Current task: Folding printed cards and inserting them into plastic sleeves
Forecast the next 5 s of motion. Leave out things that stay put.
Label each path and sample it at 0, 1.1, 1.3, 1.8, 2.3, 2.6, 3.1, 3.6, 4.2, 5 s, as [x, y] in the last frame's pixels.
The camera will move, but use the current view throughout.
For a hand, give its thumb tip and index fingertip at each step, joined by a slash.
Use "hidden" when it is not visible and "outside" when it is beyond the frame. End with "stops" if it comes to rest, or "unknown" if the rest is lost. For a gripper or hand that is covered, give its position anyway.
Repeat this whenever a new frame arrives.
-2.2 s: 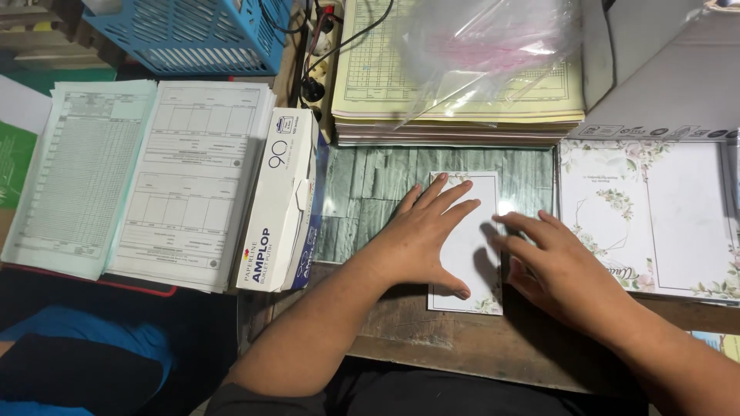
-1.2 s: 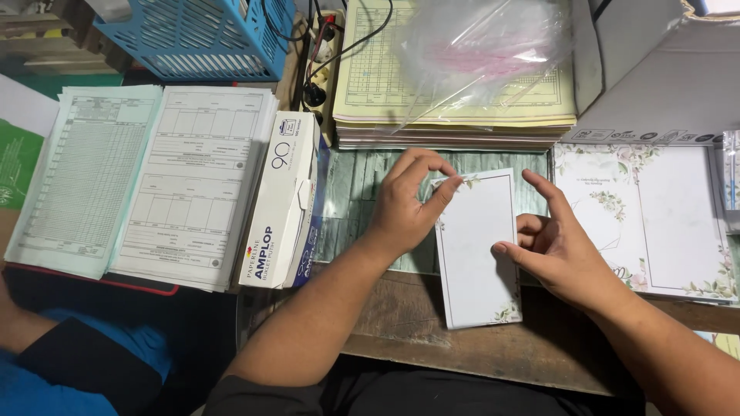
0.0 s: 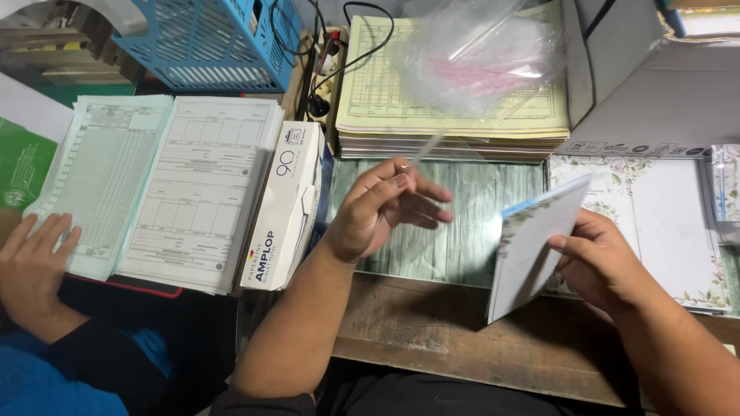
folded floral invitation card: [534, 248] [490, 295] [492, 287] [502, 293] [586, 243] [592, 235] [641, 258] [586, 293] [610, 336] [672, 291]
clear plastic sleeve: [428, 173] [437, 240] [456, 236] [464, 211] [477, 245] [478, 251] [467, 244] [488, 243] [508, 226] [483, 256]
left hand: [405, 183]/[412, 193] [414, 168]/[437, 183] [389, 159]/[441, 167] [436, 186]/[437, 174] [450, 201]/[452, 180] [449, 206]/[462, 198] [445, 199]/[453, 189] [469, 220]/[463, 201] [489, 258]/[482, 197] [456, 216]/[428, 166]
right hand: [550, 243]/[533, 223] [513, 282]/[502, 278] [504, 265]/[504, 271] [500, 267]/[501, 281] [614, 228]/[589, 204] [622, 214]/[588, 193] [610, 218]/[581, 235] [528, 249]/[490, 244] [579, 274]/[507, 233] [668, 212]/[548, 222]

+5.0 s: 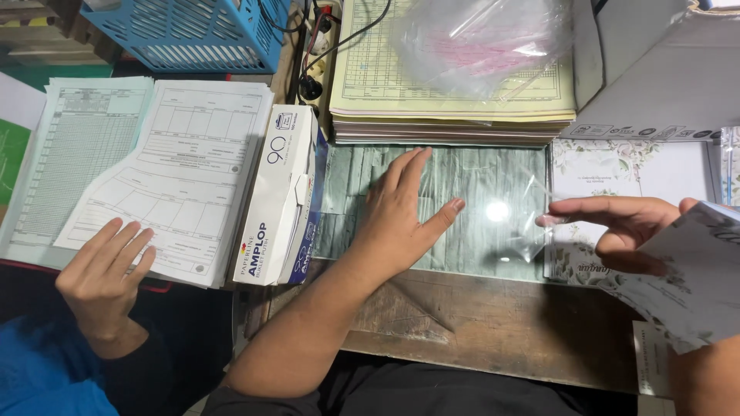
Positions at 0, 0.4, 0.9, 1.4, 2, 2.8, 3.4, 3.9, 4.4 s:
folded floral invitation card: [682, 277] [673, 271] [659, 249] [649, 239] [567, 213] [599, 137] [557, 151] [536, 175] [542, 185]
clear plastic sleeve: [486, 243] [476, 279] [477, 253] [454, 240] [452, 257] [448, 273] [438, 285] stops
left hand: [458, 202]/[429, 149] [475, 210]/[466, 189] [456, 192]/[439, 152] [452, 180]/[452, 179] [452, 182]/[457, 184] [470, 209]/[469, 185] [459, 209]/[467, 180] [463, 226]/[475, 177] [462, 225]/[473, 166]
right hand: [684, 197]/[553, 207] [646, 194]/[534, 218] [631, 158]/[544, 176] [627, 159]/[585, 184] [598, 189]/[584, 176] [599, 173]/[609, 177] [583, 184]/[632, 161] [591, 186]/[628, 136] [614, 171]/[629, 137]

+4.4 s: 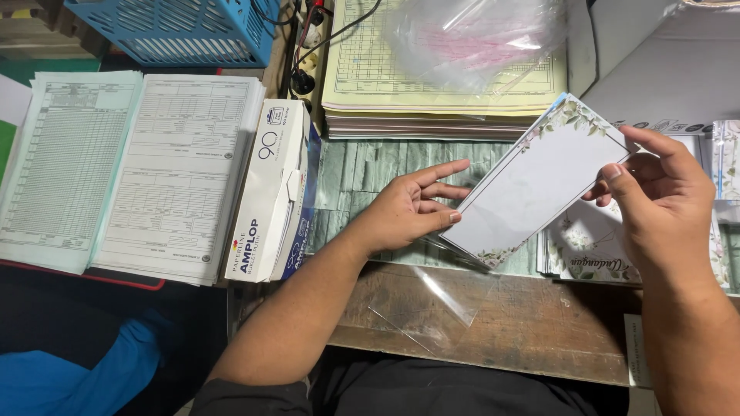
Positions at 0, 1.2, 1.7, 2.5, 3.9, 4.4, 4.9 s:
folded floral invitation card: [536, 181] [468, 244] [469, 250] [544, 195] [524, 176] [492, 197] [452, 296]
clear plastic sleeve: [437, 281] [463, 250] [467, 253] [544, 198] [524, 176] [492, 197] [449, 296]
left hand: [456, 221]/[467, 162] [465, 212]/[471, 195] [468, 214]/[473, 195] [458, 206]/[466, 179] [454, 211]/[457, 194] [451, 218]/[452, 200] [446, 281]/[457, 273]
right hand: [607, 167]/[623, 132] [549, 215]/[541, 200] [559, 223]/[540, 212] [650, 190]/[657, 185] [630, 115]/[649, 85] [589, 147]/[604, 90] [525, 255]/[469, 193]

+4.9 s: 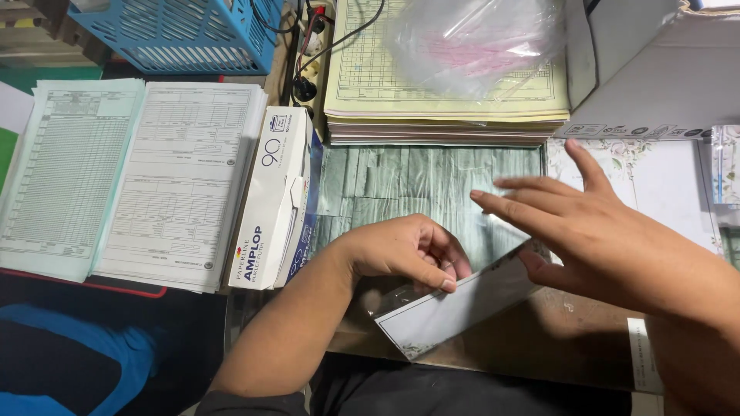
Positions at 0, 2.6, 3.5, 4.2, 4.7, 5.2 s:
folded floral invitation card: [460, 303] outside outside outside outside outside
clear plastic sleeve: [457, 303] outside outside outside outside outside
left hand: [454, 288]/[465, 279] [454, 203]/[466, 206] [458, 205]/[470, 210] [459, 209]/[470, 212] [458, 206]/[467, 209] [465, 229]/[458, 231]
right hand: [532, 261]/[476, 200] [699, 185]/outside [693, 180]/outside [710, 178]/outside [699, 183]/[704, 178] [653, 201]/[657, 175]

